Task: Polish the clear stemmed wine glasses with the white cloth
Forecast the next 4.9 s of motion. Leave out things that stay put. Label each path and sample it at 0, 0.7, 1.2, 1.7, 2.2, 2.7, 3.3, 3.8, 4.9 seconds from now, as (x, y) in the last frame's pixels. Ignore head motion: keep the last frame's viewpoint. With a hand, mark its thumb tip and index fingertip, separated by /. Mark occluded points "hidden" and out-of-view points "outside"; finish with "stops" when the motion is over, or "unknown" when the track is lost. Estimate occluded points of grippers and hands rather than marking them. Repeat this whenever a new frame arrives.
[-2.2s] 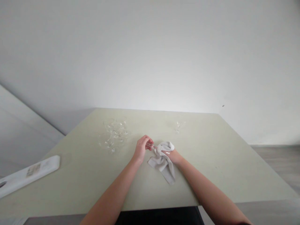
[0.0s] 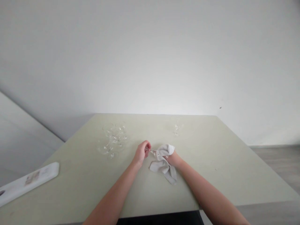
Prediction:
white cloth: hidden (165, 158) (165, 160) (161, 155) (162, 153) (162, 153) (162, 151) (167, 150) (169, 197)
clear stemmed wine glass: (156, 153) (158, 152) (158, 152) (155, 149) (155, 148) (157, 147) (157, 145) (162, 146) (180, 136)
left hand: (149, 143)/(150, 149) (152, 142)/(153, 146) (150, 140)/(152, 145) (148, 139)/(148, 145) (151, 141)/(149, 147) (148, 140)/(148, 146) (149, 140)/(149, 146) (159, 151)/(159, 151) (181, 147)/(181, 145)

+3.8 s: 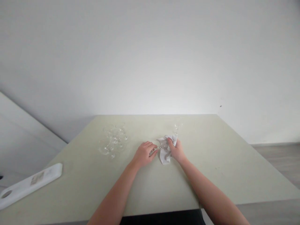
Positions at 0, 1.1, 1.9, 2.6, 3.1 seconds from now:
white cloth: (166, 149) (168, 196) (168, 192) (161, 145) (162, 158)
clear stemmed wine glass: (161, 146) (178, 136) stops
left hand: (158, 151)/(159, 151) (181, 146)/(180, 144) (180, 139)/(178, 139) (163, 146)/(161, 147) (152, 167)/(153, 159)
right hand: (167, 139)/(167, 143) (160, 196)/(160, 200) (157, 183)/(158, 188) (169, 141)/(158, 141) (161, 151)/(159, 151)

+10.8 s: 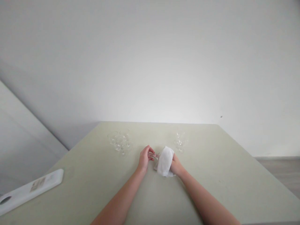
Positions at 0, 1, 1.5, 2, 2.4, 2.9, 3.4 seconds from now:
white cloth: (165, 161) (165, 162) (168, 161) (168, 160) (165, 156) (166, 161) (167, 167)
right hand: (162, 159)/(160, 156) (162, 159)/(160, 156) (164, 155)/(162, 155) (164, 157)/(163, 155) (162, 162)/(164, 149) (166, 160)/(164, 155) (162, 166)/(161, 161)

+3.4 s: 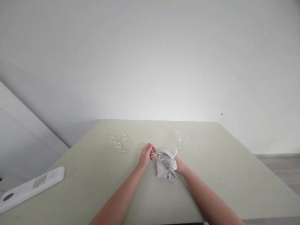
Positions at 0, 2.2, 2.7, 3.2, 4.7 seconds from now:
white cloth: (167, 164) (166, 157) (164, 169) (164, 171) (163, 173)
clear stemmed wine glass: (160, 157) (163, 150) (159, 154) (160, 155) (159, 157)
left hand: (153, 145)/(155, 151) (158, 148)/(158, 157) (157, 148)/(158, 148) (157, 150)/(160, 147) (160, 153)/(161, 151)
right hand: (163, 164)/(161, 158) (163, 150)/(161, 155) (157, 164)/(157, 166) (157, 165)/(157, 166) (155, 170)/(157, 168)

